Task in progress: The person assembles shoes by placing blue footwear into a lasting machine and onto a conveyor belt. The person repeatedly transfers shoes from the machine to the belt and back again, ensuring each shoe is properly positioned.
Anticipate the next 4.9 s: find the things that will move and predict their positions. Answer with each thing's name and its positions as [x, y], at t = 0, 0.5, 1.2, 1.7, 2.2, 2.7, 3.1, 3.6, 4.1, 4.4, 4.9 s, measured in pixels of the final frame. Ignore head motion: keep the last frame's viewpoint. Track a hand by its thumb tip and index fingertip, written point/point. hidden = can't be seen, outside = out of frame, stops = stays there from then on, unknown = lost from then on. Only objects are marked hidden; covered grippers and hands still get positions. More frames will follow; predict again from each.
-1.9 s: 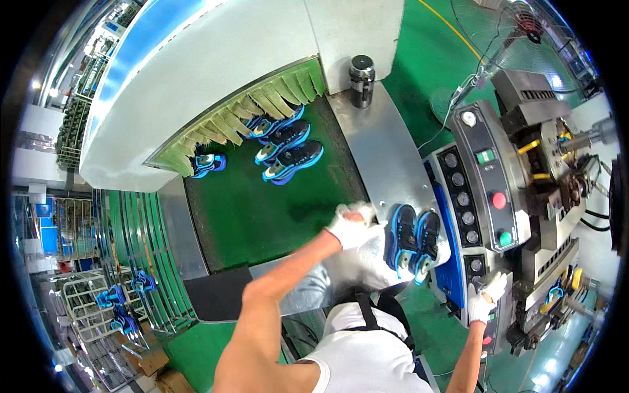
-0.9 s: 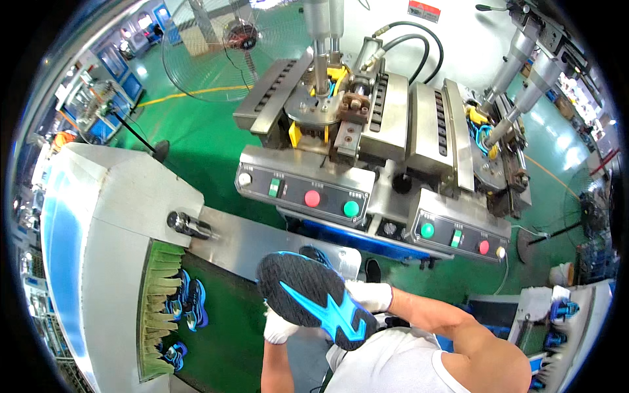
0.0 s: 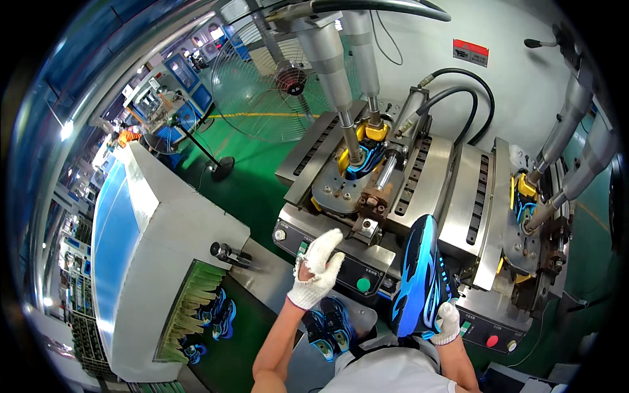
black and blue sneaker: [423, 278] [427, 277] [435, 272] [365, 167] [381, 167] [352, 161] stops
black and blue sneaker: [366, 158] [366, 158] [366, 163] [272, 265] [285, 350] [285, 354] [287, 351] [326, 355] hidden hidden hidden
black and blue sneaker: [318, 332] [318, 332] [318, 332] [318, 332] [318, 332] [318, 332] [314, 326] [356, 361] hidden hidden hidden
left hand: [340, 256]/[339, 236] [354, 197]/[358, 179] [370, 164]/[359, 147] [286, 292]/[265, 277] [308, 360]/[285, 363] [315, 356]/[305, 356] [312, 358]/[309, 360] [329, 364]/[325, 351] outside unknown
right hand: [441, 308]/[423, 288] [437, 308]/[437, 300] [443, 294]/[443, 291] [364, 158]/[367, 155] [371, 160]/[373, 161] [380, 290]/[368, 261] [322, 337]/[333, 318] [354, 372]/[377, 364] unknown

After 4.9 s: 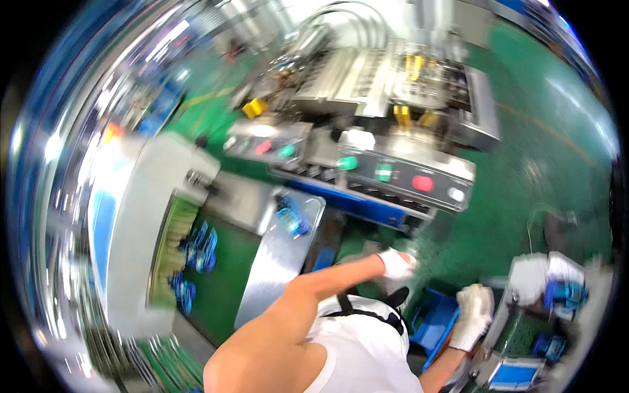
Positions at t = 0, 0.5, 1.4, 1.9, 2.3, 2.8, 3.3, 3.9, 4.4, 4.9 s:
black and blue sneaker: [422, 63] [422, 63] [422, 63] [422, 63] [427, 91] [418, 87] [274, 246] [287, 214] [281, 226] [281, 226]
black and blue sneaker: [183, 293] [183, 293] [237, 272] [348, 183] [453, 214] [459, 155] [430, 107] [425, 82] stops
black and blue sneaker: [204, 248] [204, 248] [204, 248] [204, 248] [204, 248] [204, 248] [204, 248] [204, 248] [224, 249] [260, 237]
left hand: [411, 276]/[408, 271] [229, 293]/[219, 297] [246, 274]/[245, 271] [321, 144]/[318, 117] [434, 109]/[416, 103] [411, 96]/[402, 94] [273, 266]/[259, 269] [306, 221]/[288, 225] [224, 251]/[220, 249] [255, 247]/[249, 237]
right hand: [480, 296]/[486, 288] [370, 249]/[375, 236] [259, 270]/[259, 256] [360, 203]/[366, 195] [453, 246]/[462, 241] [455, 184]/[463, 182] [422, 102]/[433, 107] [364, 166]/[370, 139] [408, 237]/[414, 209] [304, 224]/[308, 225]

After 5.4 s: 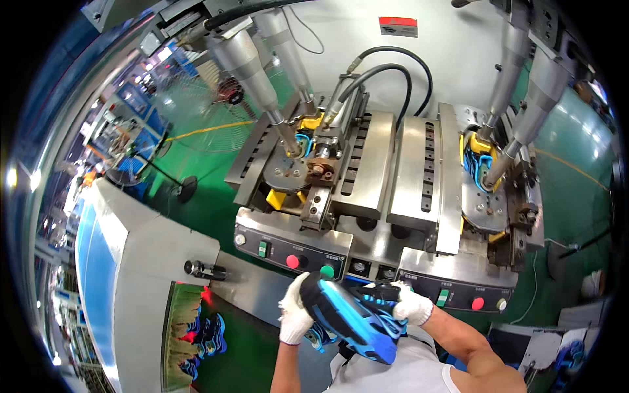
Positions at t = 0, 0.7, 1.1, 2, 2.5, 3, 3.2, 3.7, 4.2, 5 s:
black and blue sneaker: [304, 143] [304, 143] [304, 143] [296, 143] [244, 290] [282, 344] [285, 346] [289, 338] [271, 336] hidden
black and blue sneaker: [354, 316] [396, 262] [391, 261] [397, 249] [307, 156] [332, 145] [304, 163] stops
left hand: [315, 295]/[306, 275] [313, 295]/[300, 277] [298, 243]/[292, 222] [300, 144]/[281, 133] [254, 303]/[234, 297] [302, 347]/[283, 351] [306, 348]/[291, 350] [312, 344]/[299, 342] [287, 348]/[277, 346] outside/[535, 384]
right hand: [391, 317]/[360, 292] [419, 288]/[399, 264] [414, 285]/[408, 274] [403, 263]/[402, 254] [304, 154]/[305, 151] [326, 148]/[327, 142] [305, 190]/[305, 163] [321, 319]/[315, 291] [312, 342]/[331, 328] unknown

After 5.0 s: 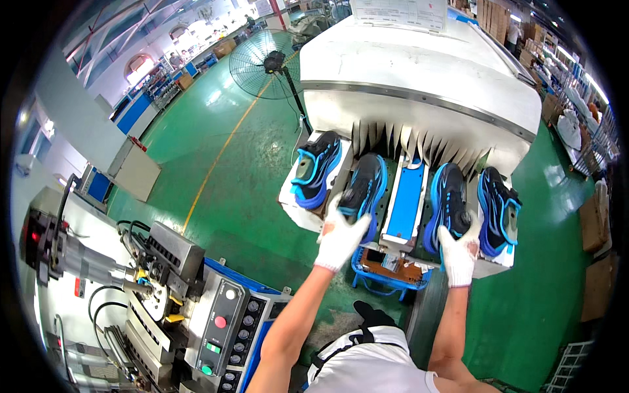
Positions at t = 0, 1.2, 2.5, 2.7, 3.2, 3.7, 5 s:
black and blue sneaker: [363, 195] hidden [340, 200] [340, 200] hidden hidden hidden
black and blue sneaker: [447, 208] hidden [421, 202] [421, 202] hidden hidden hidden
black and blue sneaker: [146, 256] [146, 256] [146, 256] [146, 256] [168, 305] [160, 349] outside
black and blue sneaker: outside outside outside outside [248, 328] [175, 310] [163, 286]
left hand: [368, 220]/[342, 199] outside outside outside [180, 301]/[175, 309] [185, 359]/[180, 355] outside
right hand: [443, 229]/[468, 214] [297, 370]/[286, 362] outside [251, 387]/[244, 377] [276, 323]/[277, 308] [184, 307]/[187, 298] [249, 354]/[222, 351]

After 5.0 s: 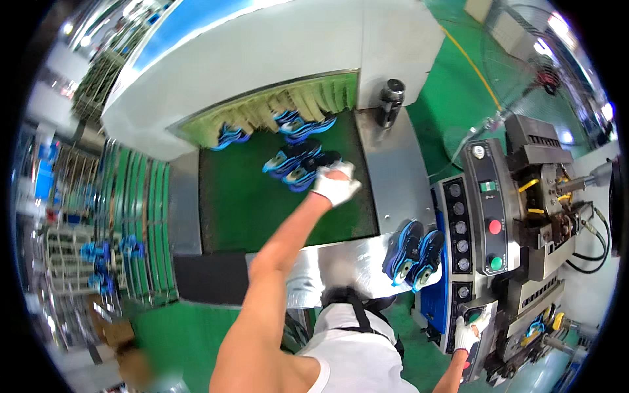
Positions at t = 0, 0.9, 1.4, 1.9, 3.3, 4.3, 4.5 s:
black and blue sneaker: [558, 195] [558, 195] [558, 195] [558, 195] [533, 191] [361, 239] [363, 241]
black and blue sneaker: [312, 171] [421, 284] [489, 320] [513, 304] [543, 201] [540, 193] [540, 193]
left hand: [361, 190]/[352, 176] [410, 277]/[419, 261] [475, 268]/[481, 250] [492, 246]/[502, 237] [493, 194]/[493, 163] [365, 259]/[352, 249] [367, 261]/[360, 247]
right hand: [460, 321]/[486, 311] [432, 293]/[416, 279] [487, 337]/[487, 311] [500, 329]/[503, 305] [547, 212]/[547, 208] [467, 249]/[485, 234] [456, 254]/[472, 237]

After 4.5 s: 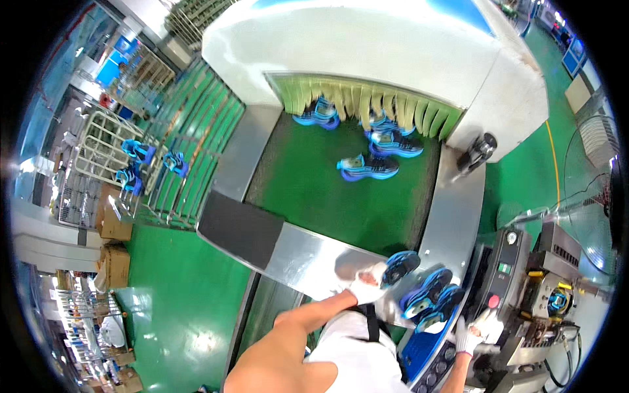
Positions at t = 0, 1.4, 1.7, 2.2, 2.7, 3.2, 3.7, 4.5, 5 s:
black and blue sneaker: [426, 292] outside outside outside outside outside outside outside hidden
black and blue sneaker: [397, 268] outside outside hidden hidden hidden outside hidden hidden
black and blue sneaker: [317, 117] [317, 117] [317, 117] [317, 117] [317, 117] [306, 122] [379, 269] outside outside
left hand: [387, 286]/[387, 271] outside outside [391, 371]/[393, 363] [312, 162]/[303, 149] [299, 125]/[296, 120] [366, 261]/[369, 255] outside outside
right hand: [464, 319]/[486, 310] outside outside outside [377, 373]/[388, 373] [405, 374]/[411, 374] [370, 289]/[386, 280] outside outside

